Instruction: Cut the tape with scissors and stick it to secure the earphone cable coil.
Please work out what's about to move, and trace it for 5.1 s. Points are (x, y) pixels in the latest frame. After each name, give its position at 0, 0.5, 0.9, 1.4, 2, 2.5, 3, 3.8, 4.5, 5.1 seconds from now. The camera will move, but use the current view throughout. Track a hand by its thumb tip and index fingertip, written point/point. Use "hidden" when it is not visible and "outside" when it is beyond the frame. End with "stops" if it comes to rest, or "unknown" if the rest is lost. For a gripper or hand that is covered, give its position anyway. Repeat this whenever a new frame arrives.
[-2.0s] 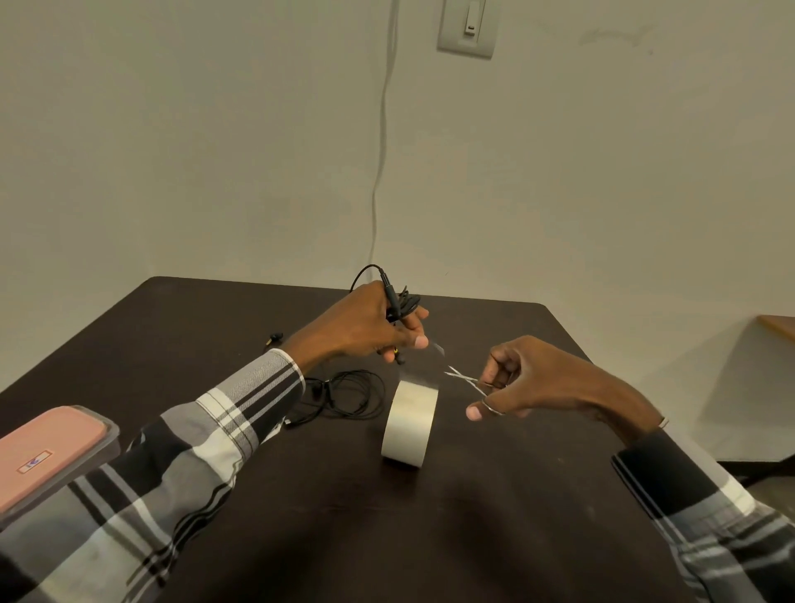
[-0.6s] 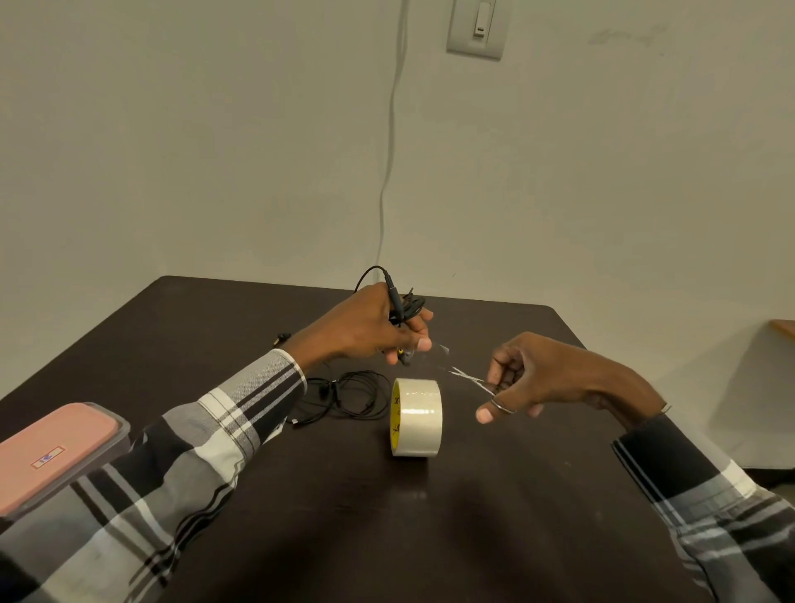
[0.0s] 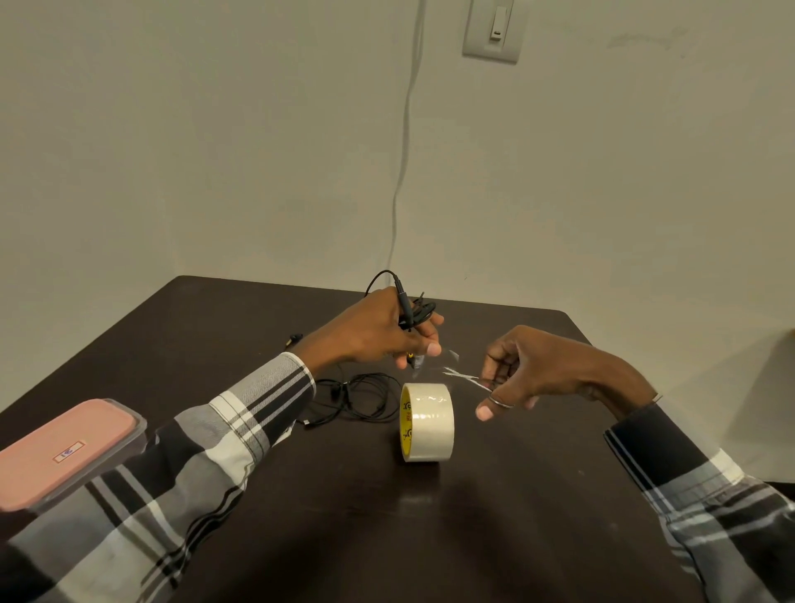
small metal scissors: (479, 383) (476, 388) (472, 386) (493, 399) (476, 389) (474, 387) (470, 390) (476, 394) (463, 395) (495, 399)
right hand: (476, 411)/(487, 392) (475, 419)/(481, 396) (469, 418)/(482, 398) (492, 437)/(495, 404) (474, 422)/(483, 398) (473, 419)/(485, 399) (464, 423)/(476, 400) (469, 429)/(479, 407) (460, 429)/(477, 409) (482, 439)/(469, 391)

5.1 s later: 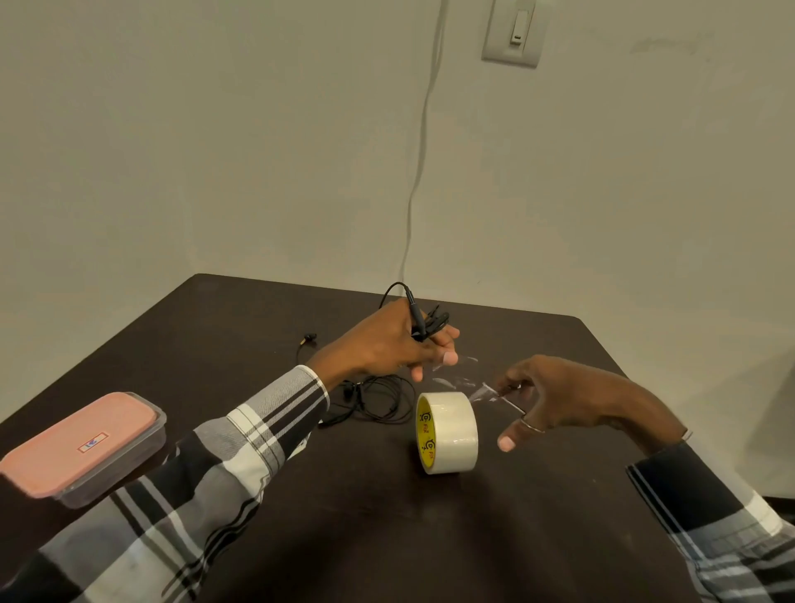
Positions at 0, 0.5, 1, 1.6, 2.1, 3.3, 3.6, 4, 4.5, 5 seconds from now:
clear tape roll with yellow core: (447, 433) (442, 433) (437, 435) (439, 429) (419, 434) (439, 425) (417, 440) (438, 444) (453, 448) (483, 441)
small metal scissors: (512, 405) (523, 406) (479, 412) (485, 404) (466, 401) (491, 418) (488, 443) (503, 447) (546, 454) (531, 407)
coiled black earphones with yellow tie: (425, 324) (427, 324) (427, 327) (426, 327) (426, 325) (421, 318) (406, 294) (415, 357) (447, 387) (456, 382)
piece of clear tape: hidden hidden hidden hidden hidden (458, 365) (466, 331) (460, 374) (481, 375) (492, 356)
left hand: (457, 359)/(447, 368) (461, 361)/(456, 361) (460, 364)/(453, 364) (459, 366)/(454, 365) (454, 361)/(450, 360) (453, 350)/(449, 353) (450, 311)/(457, 310) (452, 404)/(453, 360) (439, 411)/(460, 375) (482, 409)/(484, 355)
right hand: (498, 445)/(485, 396) (509, 449)/(485, 392) (468, 445)/(471, 407) (479, 441)/(485, 403) (457, 432)/(472, 403) (476, 450)/(492, 425) (474, 479)/(499, 452) (492, 486)/(478, 424) (549, 501)/(525, 442) (507, 443)/(537, 423)

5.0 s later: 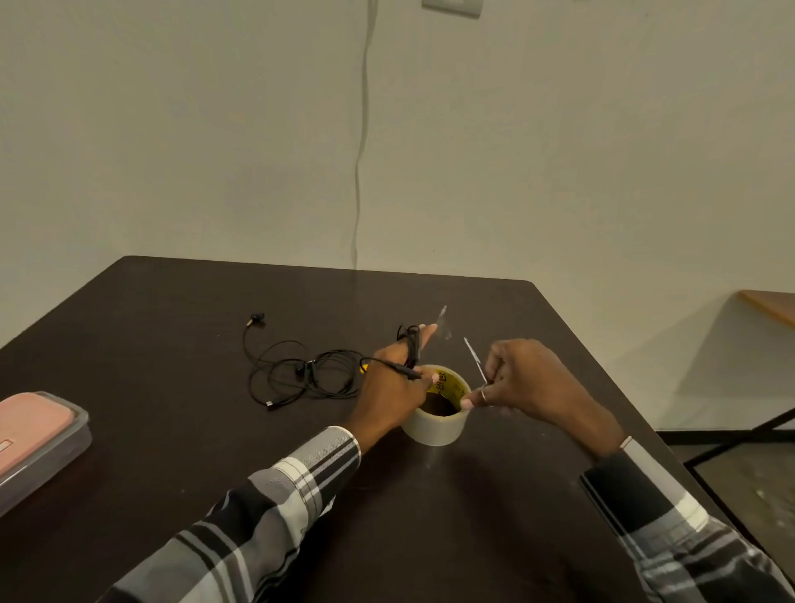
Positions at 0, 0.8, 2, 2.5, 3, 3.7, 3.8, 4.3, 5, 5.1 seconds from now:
small metal scissors: (479, 369) (451, 383) (442, 384) (434, 394) (426, 398) stops
coiled black earphones with yellow tie: (409, 351) (399, 341) (368, 331) (357, 327) (356, 324) (356, 325) (353, 324) (375, 345) stops
piece of clear tape: (443, 322) (440, 314) (419, 313) (420, 318) (420, 323) (418, 326) (429, 336) (377, 266) (396, 296) (408, 296)
left hand: (435, 375)/(435, 322) (447, 370)/(433, 315) (415, 344)/(412, 312) (404, 338)/(406, 321) (406, 334)/(409, 322) (398, 342)/(403, 327) (387, 342)/(388, 321) (400, 385)/(399, 388) (398, 364)/(399, 373) (403, 346)/(401, 359)
right hand: (460, 406)/(487, 385) (439, 411)/(456, 396) (440, 401)/(450, 401) (440, 406)/(448, 406) (428, 319)/(439, 313) (416, 339)/(427, 314) (428, 336)/(440, 310) (378, 357)/(397, 246) (395, 352)/(418, 255) (397, 350)/(418, 262)

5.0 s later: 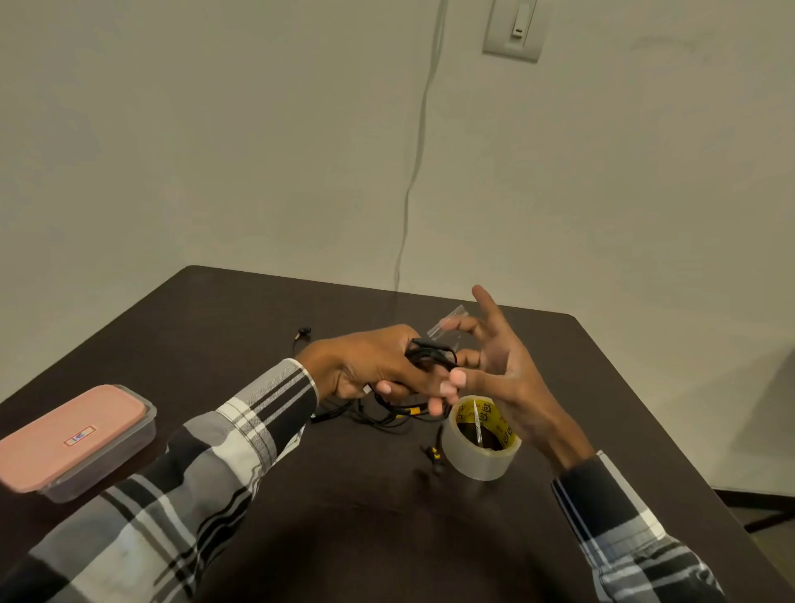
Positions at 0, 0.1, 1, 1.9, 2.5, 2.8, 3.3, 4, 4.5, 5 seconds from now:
coiled black earphones with yellow tie: (429, 367) (429, 370) (435, 341) (423, 344) (426, 343) (428, 344) (421, 339) (432, 334) (441, 334) (440, 338)
piece of clear tape: (448, 324) (461, 325) (471, 308) (451, 311) (440, 300) (440, 300) (437, 306) (444, 297) (454, 298) (453, 300)
left hand: (447, 391)/(449, 400) (454, 373)/(452, 387) (434, 307)/(441, 302) (423, 298)/(428, 294) (426, 296)/(431, 291) (431, 292)/(439, 297) (425, 291)/(429, 294) (421, 289)/(427, 291) (432, 293)/(437, 294) (432, 296)/(436, 293)
right hand: (446, 380)/(471, 286) (450, 377)/(470, 292) (456, 340)/(491, 283) (458, 308)/(496, 259) (449, 304)/(506, 274) (445, 303)/(506, 283) (422, 308)/(502, 265) (433, 321)/(454, 275) (442, 316)/(458, 280) (448, 318)/(451, 294)

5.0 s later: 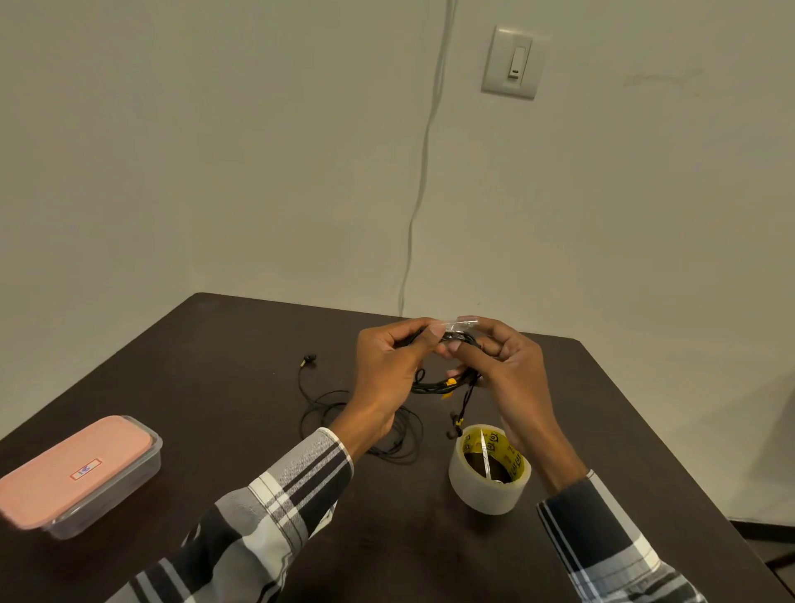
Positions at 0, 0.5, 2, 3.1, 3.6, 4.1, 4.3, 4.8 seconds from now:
coiled black earphones with yellow tie: (446, 366) (447, 368) (437, 367) (436, 370) (438, 375) stops
piece of clear tape: (458, 328) (460, 329) (430, 346) (437, 339) (445, 344) stops
left hand: (438, 325)/(442, 321) (444, 330)/(452, 324) (414, 334)/(395, 327) (435, 340)/(442, 353) (433, 342)/(437, 344) (431, 346)/(435, 335) stops
right hand: (454, 345)/(456, 322) (455, 335)/(460, 319) (438, 353)/(434, 334) (445, 348)/(438, 342) (451, 351)/(443, 366) (452, 354)/(435, 354) (441, 379)/(438, 342) (442, 351)/(436, 345)

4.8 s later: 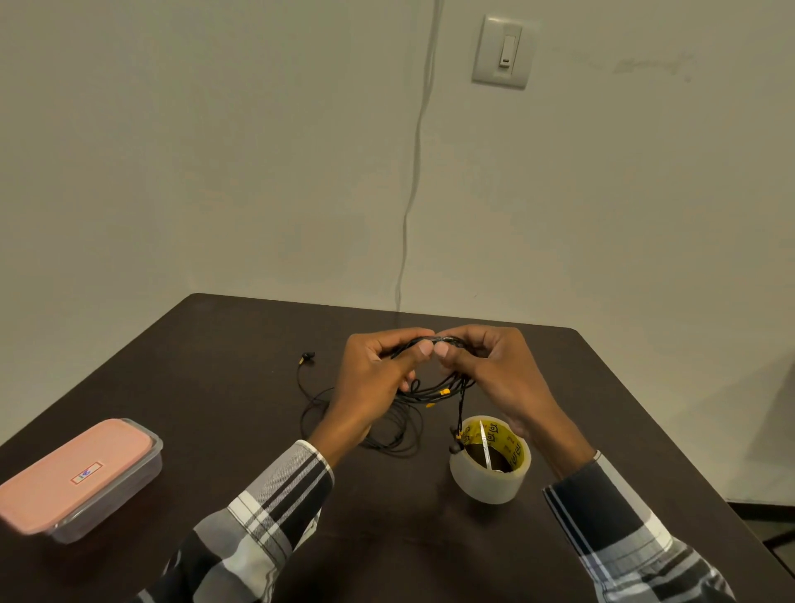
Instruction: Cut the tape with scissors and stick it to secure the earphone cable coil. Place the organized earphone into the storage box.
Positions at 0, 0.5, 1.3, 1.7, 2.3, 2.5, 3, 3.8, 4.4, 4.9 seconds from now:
coiled black earphones with yellow tie: (432, 372) (437, 373) (347, 450) (321, 448) (342, 481) (353, 497) (350, 513) stops
piece of clear tape: (439, 339) (431, 340) (345, 416) (319, 415) (339, 451) (351, 465) (348, 471) (348, 471) (348, 471) hidden
clear plastic storage box: (97, 494) (97, 494) (97, 494) (97, 494) (97, 494) (97, 494) (97, 494) (105, 477) (175, 463) (186, 456)
pink box lid: (79, 474) (79, 474) (79, 474) (79, 474) (79, 474) (79, 474) (79, 474) (79, 472) (148, 426) (187, 420)
left hand: (425, 343)/(431, 331) (422, 344)/(427, 333) (329, 437)/(325, 414) (292, 440)/(302, 424) (315, 460)/(328, 468) (328, 472)/(320, 486) (323, 451)/(326, 443) (123, 490)/(38, 446) (179, 495)/(74, 412) (192, 484)/(85, 407)
right hand: (439, 346)/(433, 340) (440, 341)/(435, 334) (378, 422)/(379, 412) (355, 421)/(355, 412) (368, 461)/(363, 460) (376, 471)/(371, 476) (371, 419)/(374, 423) (124, 479)/(108, 420) (187, 421)/(176, 414) (210, 389)/(205, 388)

